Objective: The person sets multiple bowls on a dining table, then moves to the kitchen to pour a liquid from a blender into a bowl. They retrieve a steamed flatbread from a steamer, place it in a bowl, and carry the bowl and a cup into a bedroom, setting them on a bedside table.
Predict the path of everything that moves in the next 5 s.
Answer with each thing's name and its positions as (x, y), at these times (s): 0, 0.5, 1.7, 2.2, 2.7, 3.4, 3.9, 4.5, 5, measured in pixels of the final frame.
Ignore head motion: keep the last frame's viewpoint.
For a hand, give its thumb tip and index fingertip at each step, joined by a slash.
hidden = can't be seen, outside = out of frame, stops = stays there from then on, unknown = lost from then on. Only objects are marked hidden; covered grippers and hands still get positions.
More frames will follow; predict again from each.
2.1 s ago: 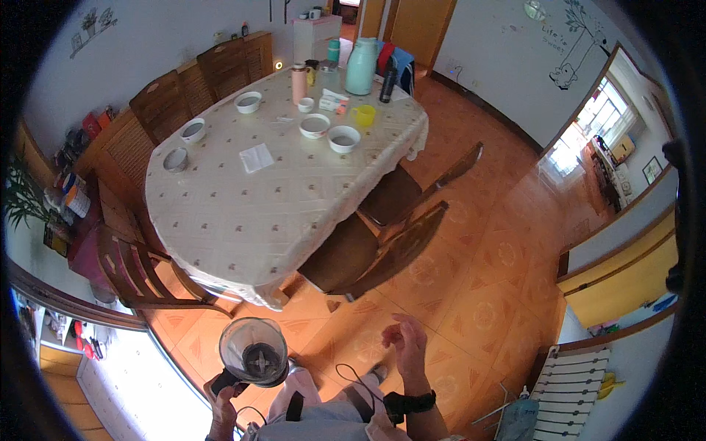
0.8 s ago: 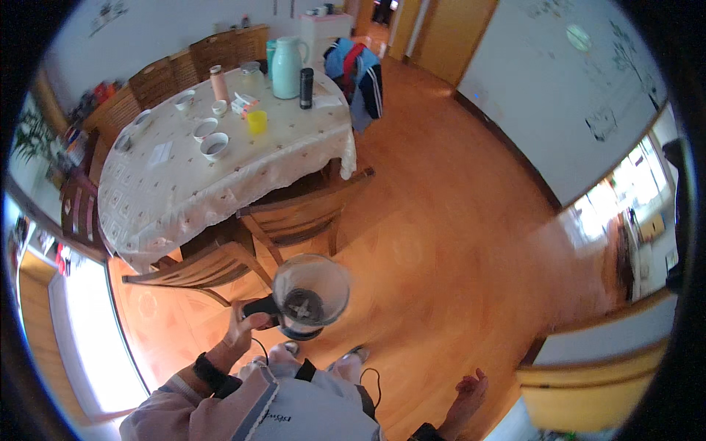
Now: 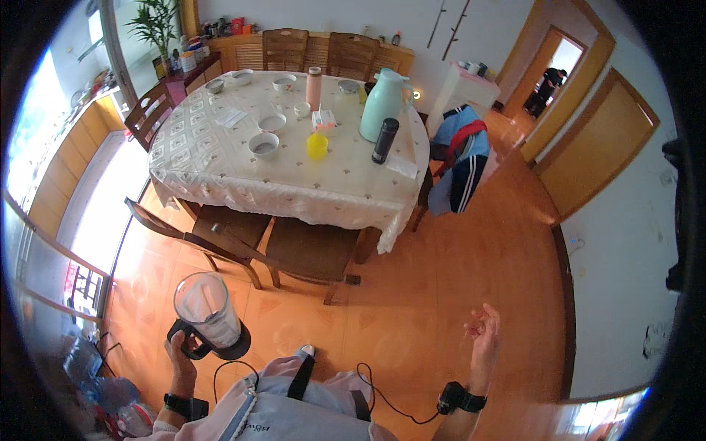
clear blender jar with black handle: (211, 315) (254, 348) (320, 373) (313, 372) (286, 344) (305, 335) (306, 332) (314, 328) (312, 326)
pink thermos bottle: (313, 88) (313, 88) (313, 95) (311, 73) (290, 125) (317, 257) (319, 250) (327, 247) (330, 225)
left hand: (176, 329)/(186, 340) (229, 390)/(244, 392) (329, 405)/(326, 400) (362, 411)/(346, 410) (329, 389)/(326, 380) (337, 372)/(328, 374) (334, 370)/(328, 371) (341, 365)/(335, 366) (342, 371)/(335, 367)
right hand: (494, 316)/(484, 305) (449, 179)/(436, 176) (302, 94)/(323, 83) (305, 70)/(321, 61) (291, 124)/(276, 104) (341, 256)/(297, 262) (341, 248)/(298, 253) (349, 245)/(305, 249) (355, 249)/(304, 227)

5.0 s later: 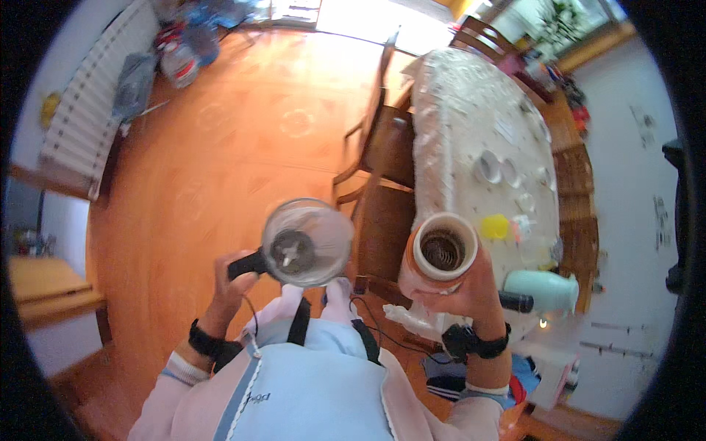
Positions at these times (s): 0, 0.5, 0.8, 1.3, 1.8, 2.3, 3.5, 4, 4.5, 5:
clear blender jar with black handle: (304, 244) (261, 210) (237, 213) (245, 221) (268, 192) (175, 195) (226, 9) outside outside outside
pink thermos bottle: (438, 259) (550, 220) (573, 216) (542, 225) (549, 221) (548, 219) (548, 219) hidden hidden hidden
left hand: (252, 278)/(256, 270) (199, 240)/(207, 228) (189, 235)/(194, 225) (190, 252)/(199, 240) (229, 220)/(235, 230) (129, 250)/(145, 242) (181, 28)/(189, 22) outside outside outside
right hand: (410, 293)/(434, 226) (548, 214)/(566, 211) (573, 209)/(585, 222) (544, 218)/(554, 231) (552, 213)/(558, 217) (548, 199)/(580, 192) outside outside outside outside

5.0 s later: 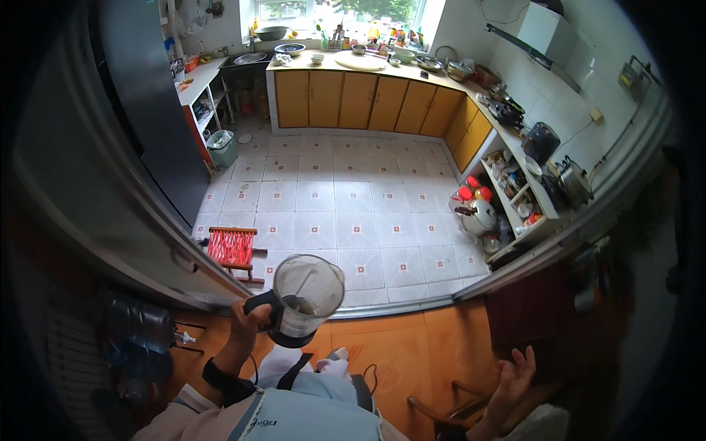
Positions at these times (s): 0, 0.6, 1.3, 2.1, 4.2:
clear blender jar with black handle: (303, 298) (317, 150) (313, 78) (312, 54) (309, 46)
left hand: (266, 305)/(264, 318) (288, 160)/(292, 171) (300, 78)/(299, 86) (307, 53)/(302, 55) (318, 45)/(308, 44)
right hand: (511, 364)/(530, 347) (441, 159)/(450, 148) (384, 78)/(387, 73) (364, 62)/(366, 61) unknown

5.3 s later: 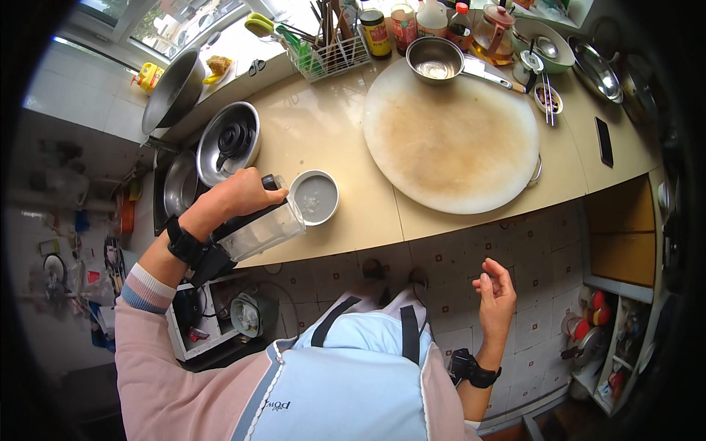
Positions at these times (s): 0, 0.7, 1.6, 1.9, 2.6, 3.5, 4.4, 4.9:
clear blender jar with black handle: (254, 229) (238, 226) (243, 104) (271, 96) (288, 105) (295, 114) hidden hidden
white bowl of gray liquid: (313, 197) (313, 197) (312, 198) (317, 199) (331, 203) (511, 324) (610, 380) (636, 363)
left hand: (285, 196)/(251, 198) (212, 208)/(207, 229) (193, 115)/(210, 121) (221, 112)/(236, 109) (241, 113)/(250, 111) (300, 233)/(306, 217) (576, 261)/(572, 259) (546, 296)/(541, 298)
right hand: (484, 276)/(488, 260) (477, 269)/(480, 254) (337, 218)/(357, 200) (334, 220)/(353, 196) (346, 220)/(359, 190) (496, 330)/(525, 306) (592, 389)/(597, 384) (622, 371)/(625, 367)

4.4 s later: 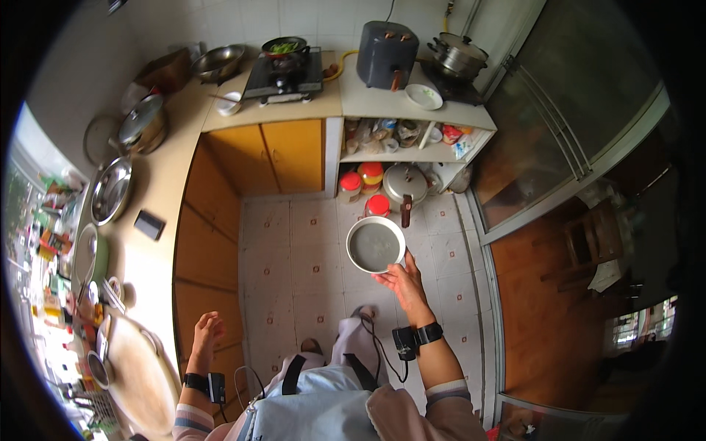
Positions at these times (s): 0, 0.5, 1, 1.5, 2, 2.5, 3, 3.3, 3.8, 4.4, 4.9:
white bowl of gray liquid: (375, 245) (397, 149) (374, 104) (364, 95) stops
black power cord with plug: (392, 9) (392, 9) (392, 9) (392, 9) (392, 9) (392, 9) (392, 9) (392, 9) outside (379, 14) (404, 39)
left hand: (215, 317)/(218, 316) (268, 328)/(270, 332) (287, 293)/(288, 295) (291, 241)/(292, 245) (348, 189)/(346, 192) (349, 132)/(342, 130) (353, 144)/(341, 136) (351, 148)/(341, 139) (354, 147)/(342, 140) (354, 142)/(343, 133) (346, 145)/(336, 135)
right hand: (390, 265)/(396, 244) (407, 172)/(408, 161) (382, 122)/(384, 116) (372, 110)/(373, 105) (398, 97)/(390, 104) outside/(454, 1) outside outside outside outside (466, 6)/(469, 6)

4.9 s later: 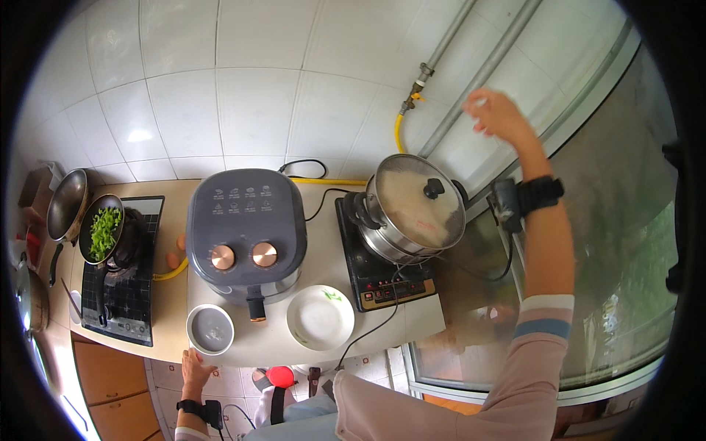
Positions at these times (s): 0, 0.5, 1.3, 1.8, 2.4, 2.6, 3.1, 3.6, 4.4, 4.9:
glass steamer lid with black knob: (420, 201) (417, 202) (484, 229) (479, 326) (289, 419) (187, 408) (97, 273) (109, 230) stops
left hand: (214, 369)/(198, 358) (222, 387)/(211, 380) (218, 411)/(215, 409) outside outside outside outside outside outside outside
right hand: (457, 110)/(464, 104) (424, 190)/(427, 175) (505, 214)/(510, 194) (510, 315)/(511, 290) (325, 401)/(303, 384) (204, 392)/(185, 371) (99, 248)/(101, 226) (112, 213)/(113, 197) (103, 214)/(115, 185) (127, 348)/(124, 316)

